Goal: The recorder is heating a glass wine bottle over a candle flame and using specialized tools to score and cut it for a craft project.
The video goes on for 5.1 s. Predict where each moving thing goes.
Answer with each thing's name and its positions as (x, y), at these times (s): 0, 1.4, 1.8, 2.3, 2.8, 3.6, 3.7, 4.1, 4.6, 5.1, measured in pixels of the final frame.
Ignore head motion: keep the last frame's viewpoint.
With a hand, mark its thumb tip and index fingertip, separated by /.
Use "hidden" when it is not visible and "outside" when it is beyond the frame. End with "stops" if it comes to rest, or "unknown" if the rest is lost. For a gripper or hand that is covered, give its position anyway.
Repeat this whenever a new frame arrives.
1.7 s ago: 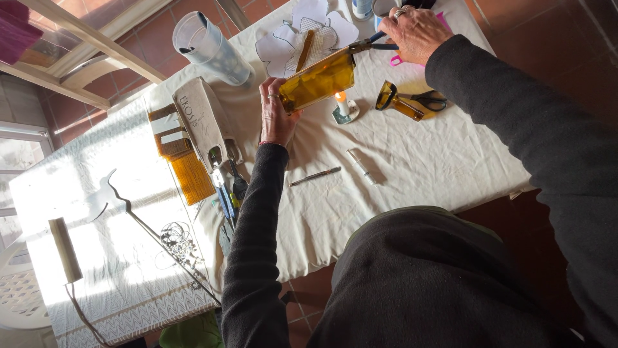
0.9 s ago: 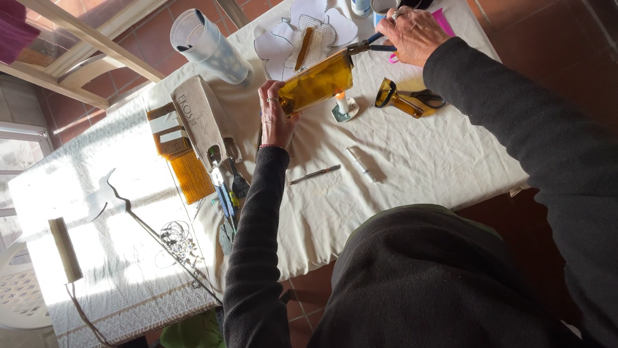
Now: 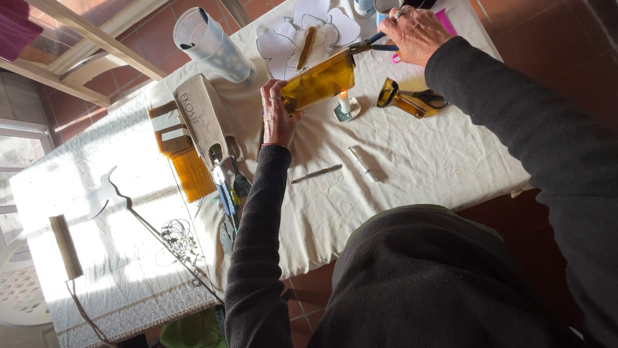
blue-handled pliers: (372, 44) (372, 44) (370, 44) (388, 39) (379, 52) (383, 47) (379, 47) (371, 50) (374, 56) (373, 64)
left hand: (302, 112)/(285, 81) (302, 115)/(288, 79) (298, 114)/(287, 80) (297, 112)/(285, 78) (292, 111)/(283, 76) (293, 111)/(283, 77) (292, 112)/(283, 77) (292, 108)/(285, 75) (286, 104)/(282, 70) (292, 108)/(285, 74)
right hand: (391, 37)/(388, 27) (390, 34)/(389, 24) (389, 37)/(390, 26) (416, 50)/(405, 24) (403, 60)/(392, 67) (413, 57)/(397, 55) (407, 55)/(393, 54) (396, 63)/(392, 58) (390, 70)/(386, 65) (390, 75)/(382, 60)

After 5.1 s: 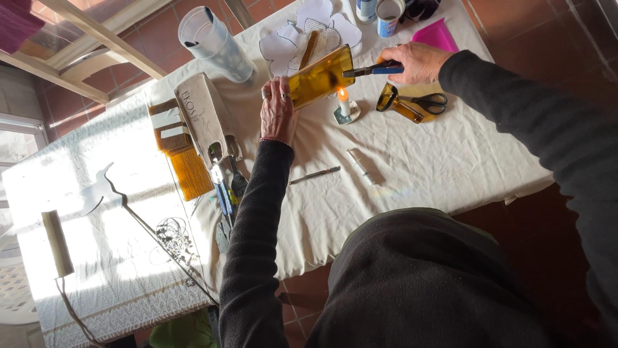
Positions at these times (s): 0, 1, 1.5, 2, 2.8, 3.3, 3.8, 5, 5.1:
left hand: (291, 109)/(285, 75) (286, 108)/(284, 74) (296, 112)/(287, 76) (295, 110)/(288, 75) (292, 108)/(289, 76) (292, 105)/(289, 77) (294, 108)/(287, 72) (286, 96)/(286, 74) (287, 96)/(286, 74)
right hand: (388, 81)/(381, 66) (394, 79)/(387, 66) (396, 76)/(391, 65) (403, 75)/(393, 62) (394, 80)/(394, 66) stops

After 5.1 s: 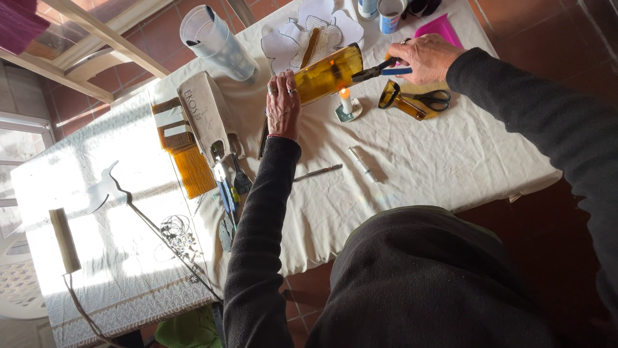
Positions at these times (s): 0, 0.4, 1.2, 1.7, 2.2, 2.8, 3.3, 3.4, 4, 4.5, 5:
left hand: (289, 92)/(288, 70) (290, 92)/(289, 70) (291, 92)/(290, 72) (297, 106)/(291, 73) (291, 100)/(292, 74) (291, 100)/(292, 74) (293, 103)/(293, 75) stops
right hand: (396, 76)/(400, 60) (398, 77)/(398, 60) (399, 77)/(399, 61) (397, 74)/(399, 58) (398, 73)/(397, 58) (398, 73)/(397, 58) (399, 73)/(397, 58) (399, 73)/(398, 59) (405, 77)/(398, 61) (413, 75)/(396, 60) (406, 71)/(389, 53)

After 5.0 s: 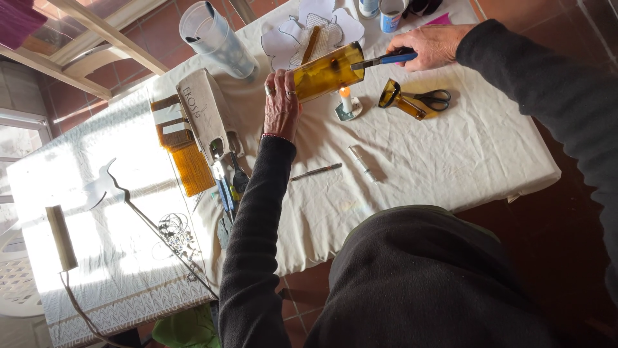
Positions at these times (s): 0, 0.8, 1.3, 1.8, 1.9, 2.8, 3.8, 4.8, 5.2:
blue-handled pliers: (381, 60) (380, 69) stops
left hand: (296, 105)/(291, 70) (290, 84)/(289, 72) (289, 94)/(290, 71) (289, 97)/(291, 70) (297, 104)/(291, 70) (292, 100)/(291, 69) stops
right hand: (407, 69)/(390, 52) (398, 76)/(398, 61) stops

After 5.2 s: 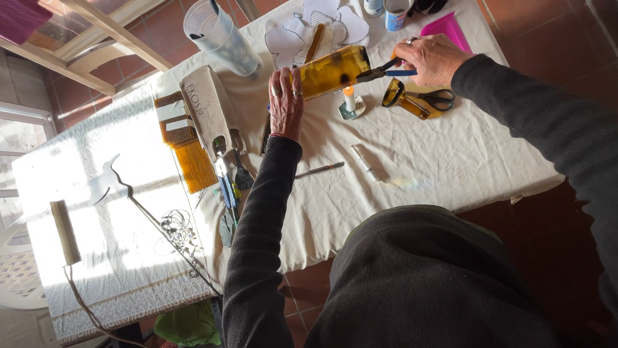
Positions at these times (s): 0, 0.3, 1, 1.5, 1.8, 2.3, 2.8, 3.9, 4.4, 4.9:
left hand: (292, 95)/(294, 67) (293, 95)/(295, 67) (291, 95)/(294, 66) (293, 92)/(295, 67) (293, 92)/(296, 71) (295, 96)/(294, 63) (302, 105)/(297, 69) stops

